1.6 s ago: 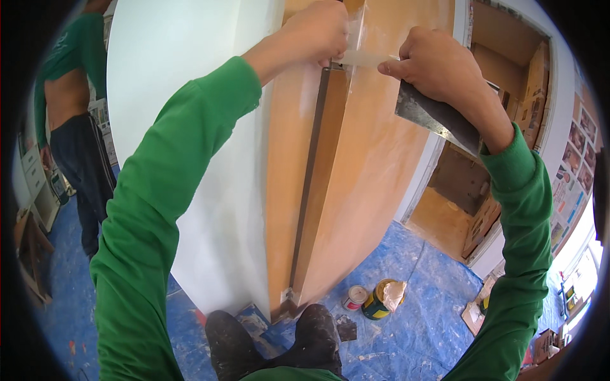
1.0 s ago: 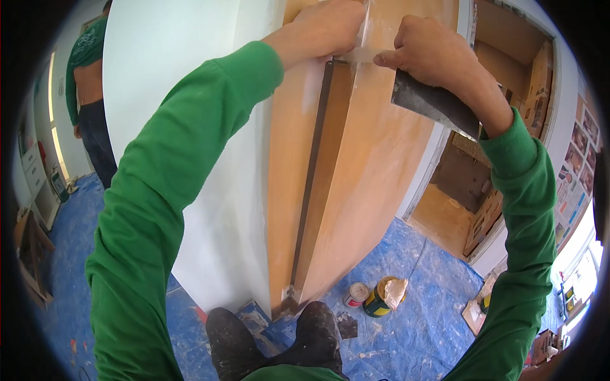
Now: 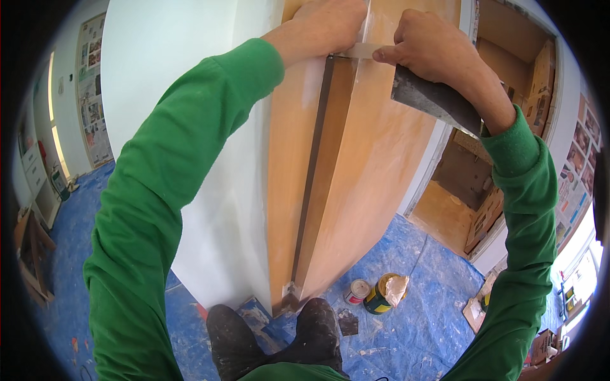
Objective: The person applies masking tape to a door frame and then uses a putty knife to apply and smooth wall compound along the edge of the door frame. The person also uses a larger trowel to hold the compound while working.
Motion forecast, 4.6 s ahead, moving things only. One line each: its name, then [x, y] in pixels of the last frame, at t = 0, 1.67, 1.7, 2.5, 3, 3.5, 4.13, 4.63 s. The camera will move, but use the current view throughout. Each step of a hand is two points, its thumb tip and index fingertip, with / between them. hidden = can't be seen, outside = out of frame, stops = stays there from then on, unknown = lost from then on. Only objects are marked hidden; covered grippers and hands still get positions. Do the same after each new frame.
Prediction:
light gray steel scraper blade: [434, 100] [439, 103] [440, 104] [446, 113] [446, 106] [445, 107] [438, 111] [437, 113]
left hand: [338, 30]/[334, 26] [340, 33]/[334, 34] [341, 33]/[335, 34] [342, 30]/[337, 29] [339, 36]/[333, 34] [343, 18]/[339, 15] [337, 23]/[333, 18] [333, 44]/[337, 35]
right hand: [383, 55]/[410, 49] [389, 60]/[414, 53] [389, 60]/[414, 53] [392, 61]/[423, 71] [393, 58]/[422, 68] [395, 61]/[421, 70] [389, 61]/[415, 71] [389, 66]/[415, 76]

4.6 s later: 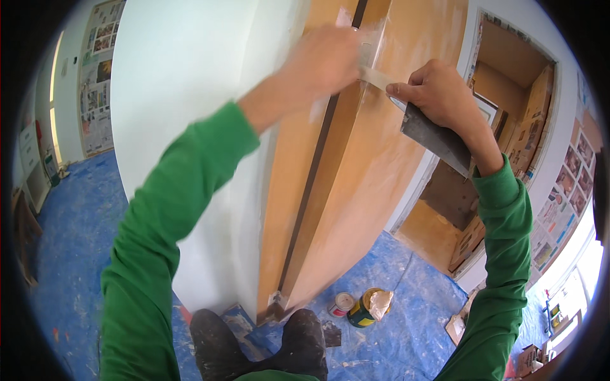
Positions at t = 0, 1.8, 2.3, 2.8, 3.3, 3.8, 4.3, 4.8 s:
masking tape roll: [399, 102] hidden hidden hidden [393, 74] [406, 83] [405, 89] [418, 90]
light gray steel scraper blade: [436, 138] [281, 248] [202, 290] [212, 259] [301, 113] [338, 77] [341, 84] [344, 81]
left hand: [345, 63]/[350, 55] [265, 268]/[254, 260] [203, 309]/[203, 289] [214, 281]/[206, 257] [315, 123]/[309, 110] [336, 91]/[330, 79] [339, 93]/[328, 88] [340, 92]/[329, 89]

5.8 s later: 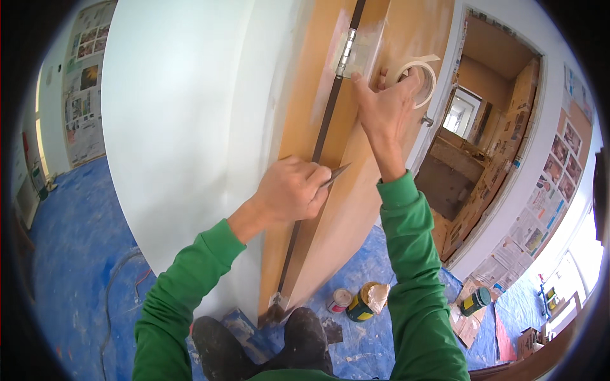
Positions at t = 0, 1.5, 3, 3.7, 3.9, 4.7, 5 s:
masking tape roll: [416, 84] [332, 340] [347, 348] [327, 355] [322, 357] [329, 344] [329, 344]
light gray steel scraper blade: [333, 176] [272, 325] [379, 363] [328, 336] [327, 338] [355, 324] [346, 322]
dark stained steel scraper blade: [333, 331] [333, 331] [333, 331] [333, 331] [332, 330] [342, 303] [341, 303]
left hand: [322, 183]/[320, 180] [269, 317]/[267, 313] [335, 339]/[339, 326] [310, 354]/[307, 349] [306, 357]/[302, 351] [323, 304]/[322, 309] [327, 303]/[325, 305]
right hand: [358, 73]/[403, 70] [311, 345]/[315, 344] [383, 358]/[375, 360] [330, 339]/[337, 337] [330, 340]/[338, 338] [358, 325]/[357, 322] [354, 324]/[353, 320]

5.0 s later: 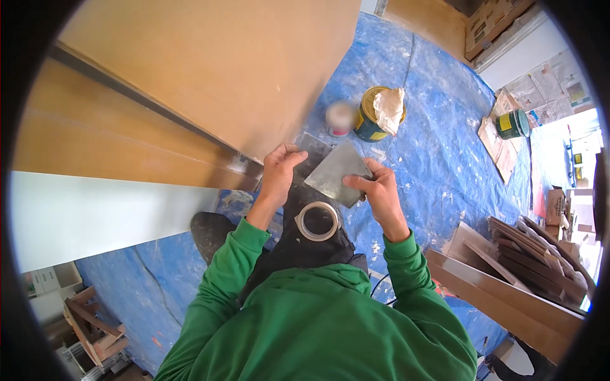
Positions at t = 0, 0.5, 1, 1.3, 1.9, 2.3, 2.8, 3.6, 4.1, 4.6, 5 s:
masking tape roll: [317, 221] [317, 221] [317, 221] [318, 216] [371, 123] [359, 159] [356, 162] [347, 168] stops
light gray steel scraper blade: [338, 174] [345, 168] [389, 168] [345, 226] [374, 155] [362, 176] [334, 171] [277, 175] [283, 206] [275, 209] [273, 224]
dark stained steel scraper blade: [311, 155] [303, 166] [300, 165] [253, 205] [242, 229] [243, 237] [253, 180] [225, 229] [211, 225] [223, 239] [223, 225]
left hand: [302, 148]/[302, 152] [326, 164]/[315, 162] [302, 156]/[295, 157] [241, 184]/[246, 180] [232, 230]/[234, 220] [223, 226]/[234, 224] [252, 174]/[254, 166] [249, 213]/[236, 187] [244, 207]/[245, 202] [264, 230]/[261, 220] [245, 215]/[244, 207]
right hand: [351, 176]/[349, 167] [348, 160]/[347, 155] [389, 157]/[384, 152] [336, 192]/[344, 194] [375, 134]/[380, 139] [363, 163]/[371, 172] [342, 162]/[345, 155] [285, 179]/[278, 173] [296, 189]/[300, 183] [272, 198]/[279, 191] [278, 210]/[279, 206]

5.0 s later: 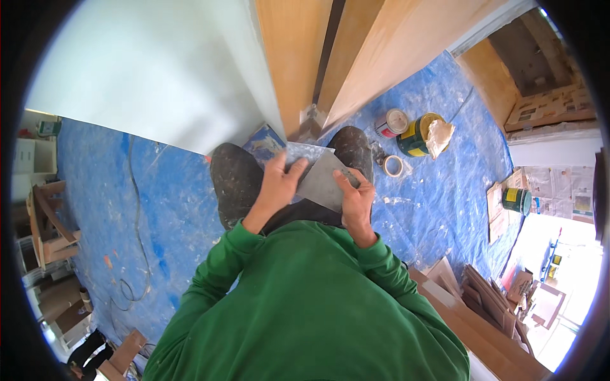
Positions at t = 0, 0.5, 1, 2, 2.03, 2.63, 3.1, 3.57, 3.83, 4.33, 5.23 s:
light gray steel scraper blade: [326, 182] [337, 171] [334, 151] [349, 173] [349, 172] [364, 165] [332, 185] [304, 168] [380, 164] [379, 151] [374, 168]
dark stained steel scraper blade: [303, 158] [307, 170] [331, 179] [320, 175] [321, 175] [309, 183] [301, 168] [236, 180] [178, 160] [129, 136] [109, 145]
small red can with white lid: [392, 124] [392, 124] [392, 124] [392, 124] [392, 124] [392, 124] [392, 124] [392, 124] [392, 124] [395, 123] [377, 138]
left hand: [303, 162]/[302, 154] [319, 182]/[308, 181] [321, 180]/[318, 162] [334, 183]/[334, 172] [336, 186]/[335, 174] [310, 169]/[314, 166] [300, 155]/[300, 156] [229, 156]/[231, 165] [159, 137]/[154, 152] [120, 107]/[112, 120] [101, 106]/[108, 110]
right hand: [340, 171]/[339, 168] [338, 163]/[340, 158] [347, 170]/[340, 164] [357, 162]/[357, 159] [356, 162]/[357, 158] [382, 163]/[378, 153] [336, 183]/[330, 171] [322, 181]/[319, 170] [392, 159]/[386, 157] [381, 129]/[408, 125] [369, 149]/[393, 132]

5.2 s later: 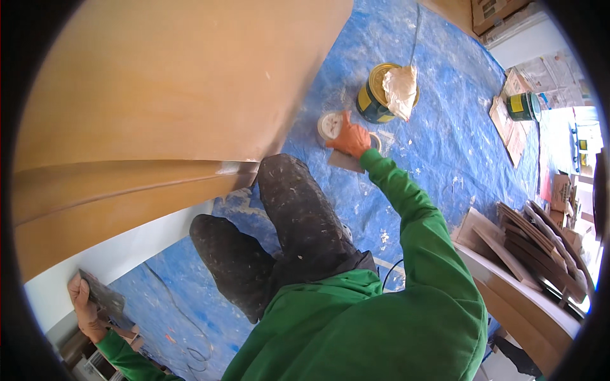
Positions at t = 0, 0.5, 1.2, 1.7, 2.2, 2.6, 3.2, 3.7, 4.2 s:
light gray steel scraper blade: [346, 161] [348, 158] [381, 229] [360, 248] [362, 251] [362, 256] [407, 227] [360, 189] [359, 195]
dark stained steel scraper blade: [105, 298] [105, 276] [109, 262] [255, 238] [278, 213] [289, 194] [274, 203] [269, 215] [274, 218]
narrow wooden-handled tool: hidden hidden hidden hidden hidden hidden [381, 184] [352, 155] [350, 157]
left hand: [81, 280]/[87, 275] [83, 267]/[88, 261] [90, 255]/[93, 246] [232, 221]/[239, 221] [252, 198]/[259, 192] [266, 177]/[269, 172] [255, 182]/[257, 178] [252, 194]/[252, 189] [258, 200]/[260, 194]
right hand: [328, 144]/[347, 109] [328, 147]/[345, 115] [354, 210]/[351, 206] [332, 228]/[344, 209] [338, 227]/[338, 215] [342, 232]/[345, 221] [389, 192]/[388, 193] [355, 159]/[354, 166] [352, 162]/[348, 161]

